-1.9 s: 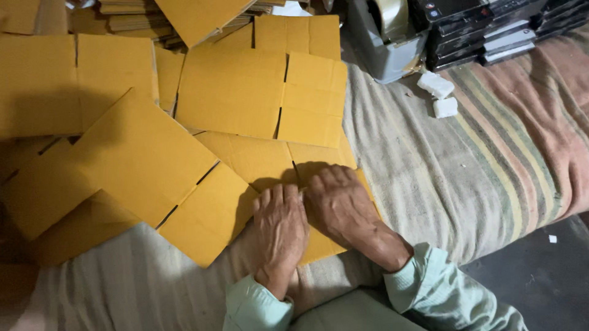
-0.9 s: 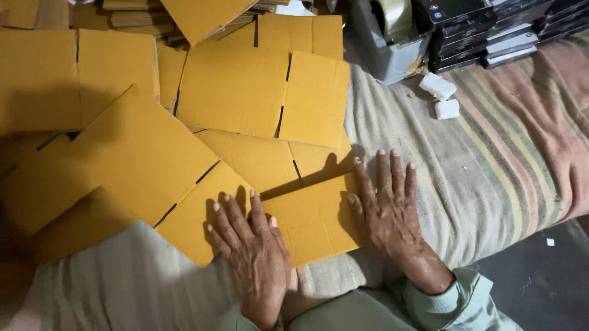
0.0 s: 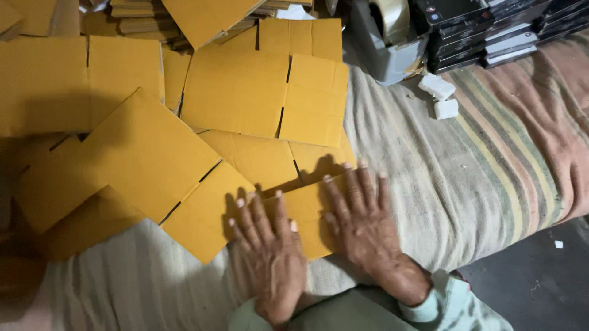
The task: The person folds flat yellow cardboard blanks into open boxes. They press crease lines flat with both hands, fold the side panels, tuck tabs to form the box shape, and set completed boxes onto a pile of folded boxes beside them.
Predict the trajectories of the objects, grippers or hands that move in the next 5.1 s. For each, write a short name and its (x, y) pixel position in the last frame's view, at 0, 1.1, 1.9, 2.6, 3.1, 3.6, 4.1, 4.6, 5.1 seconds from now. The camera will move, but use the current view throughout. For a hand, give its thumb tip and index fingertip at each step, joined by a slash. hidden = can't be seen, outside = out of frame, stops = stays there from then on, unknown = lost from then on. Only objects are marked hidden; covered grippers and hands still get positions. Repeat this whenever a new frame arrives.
yellow cardboard box: (311, 219) (319, 217) (337, 168) hidden hidden hidden hidden hidden hidden
yellow cardboard box blank: (168, 173) (168, 173) (168, 173) (193, 184) (276, 205) (297, 197) (318, 253) (317, 275) (306, 217)
left hand: (293, 223)/(273, 192) (301, 202)/(290, 186) (192, 239)/(146, 244) (203, 230)/(193, 224) (301, 283)/(301, 281) (204, 267)/(213, 222) (214, 241)/(243, 204) (220, 238)/(240, 194) (228, 238)/(240, 190)
right hand: (326, 213)/(330, 175) (331, 183)/(346, 170) (381, 176)/(377, 159) (287, 234)/(285, 187) (366, 195)/(359, 185) (414, 199)/(378, 162) (401, 208)/(367, 172) (413, 280)/(383, 206) (362, 165)/(347, 160)

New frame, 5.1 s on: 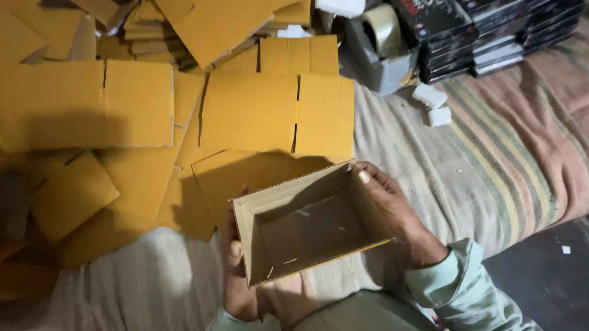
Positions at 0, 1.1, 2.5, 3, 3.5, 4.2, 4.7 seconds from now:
yellow cardboard box blank: (308, 223) (311, 228) (314, 226) (313, 227) (312, 232) stops
left hand: (234, 245)/(244, 198) (264, 215)/(259, 201) (312, 228)/(288, 192) (302, 214)/(280, 181) (302, 217)/(295, 188) (305, 211)/(298, 195) (339, 276)/(296, 205)
right hand: (361, 173)/(347, 168) (343, 264)/(346, 242) (315, 225)/(321, 177) (314, 217)/(321, 172) (305, 220)/(305, 194) (307, 214)/(315, 200) (311, 212)/(313, 180)

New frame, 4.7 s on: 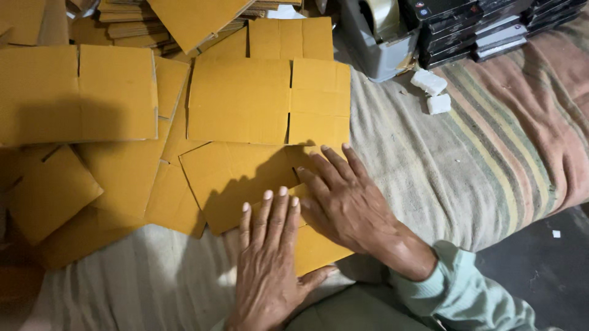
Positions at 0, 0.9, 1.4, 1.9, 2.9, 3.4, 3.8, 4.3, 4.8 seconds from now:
left hand: (335, 269)/(290, 198) (315, 274)/(277, 207) (309, 277)/(274, 209) (314, 277)/(280, 209) (309, 271)/(271, 212) (321, 258)/(274, 213) (284, 227)/(261, 195) (278, 207)/(260, 190) (291, 204)/(273, 193)
right hand: (307, 206)/(308, 172) (338, 239)/(324, 196) (337, 251)/(323, 203) (325, 266)/(314, 210) (350, 246)/(341, 195) (332, 240)/(344, 195) (332, 198)/(330, 163) (318, 188)/(327, 177) (302, 202)/(313, 192)

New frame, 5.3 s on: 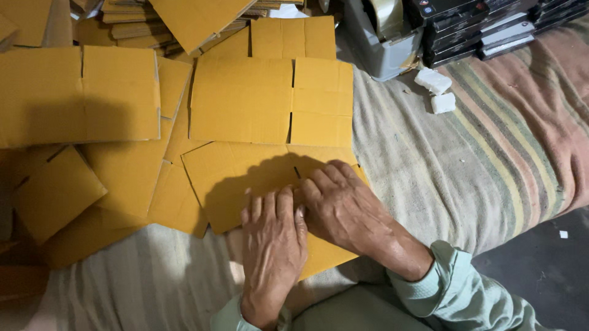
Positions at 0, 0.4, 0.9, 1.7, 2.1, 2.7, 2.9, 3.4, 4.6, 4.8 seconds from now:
left hand: (304, 204)/(288, 185) (302, 203)/(287, 183) (302, 204)/(289, 185) (300, 201)/(288, 186) (299, 202)/(288, 190) (297, 212)/(274, 182) (307, 226)/(286, 189) (296, 230)/(282, 193) (315, 269)/(269, 217) (316, 257)/(269, 213)
right hand: (301, 209)/(310, 193) (303, 208)/(307, 187) (302, 209)/(309, 195) (300, 210)/(304, 189) (300, 209)/(305, 192) (314, 188)/(317, 163) (320, 197)/(318, 165) (306, 260)/(300, 204) (344, 255)/(339, 189) (320, 265)/(331, 192)

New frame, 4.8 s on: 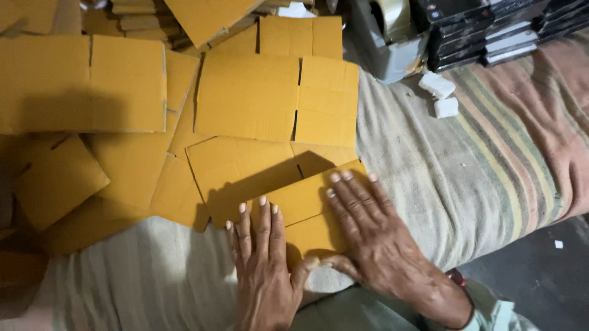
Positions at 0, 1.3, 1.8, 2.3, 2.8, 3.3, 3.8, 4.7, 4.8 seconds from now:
yellow cardboard box blank: (311, 219) (312, 235) (309, 222) (306, 223) (304, 222) (309, 222) (314, 217) stops
left hand: (315, 255)/(270, 210) (287, 290)/(244, 227) (304, 302)/(264, 265) (298, 291)/(267, 263) (291, 243)/(238, 211) (288, 233)/(267, 198) (249, 243)/(246, 207) (307, 205)/(293, 185) (292, 203)/(279, 193)
right hand: (320, 263)/(333, 191) (360, 251)/(359, 183) (396, 263)/(376, 218) (351, 224)/(335, 196) (328, 208)/(327, 164) (324, 226)/(338, 175) (252, 250)/(250, 201) (322, 198)/(326, 167) (321, 198)/(325, 168)

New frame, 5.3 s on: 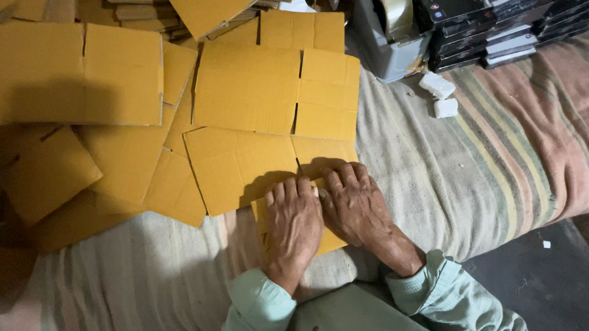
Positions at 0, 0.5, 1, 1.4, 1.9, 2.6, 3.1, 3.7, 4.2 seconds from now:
flat yellow cardboard blank: (264, 165) (264, 165) (266, 164) (256, 141) stops
left hand: (316, 194)/(307, 190) (281, 197)/(272, 198) (298, 198)/(289, 203) (291, 188)/(283, 189) (281, 200)/(271, 205) (295, 197)/(286, 200) (299, 228)/(291, 194) (314, 264)/(294, 209) (308, 262)/(286, 213)
right hand: (321, 194)/(326, 168) (324, 193)/(328, 174) (306, 206)/(309, 189) (297, 196)/(307, 190) (328, 184)/(335, 168) (299, 198)/(310, 190) (300, 217)/(300, 180) (312, 261)/(303, 204) (335, 246)/(326, 198)

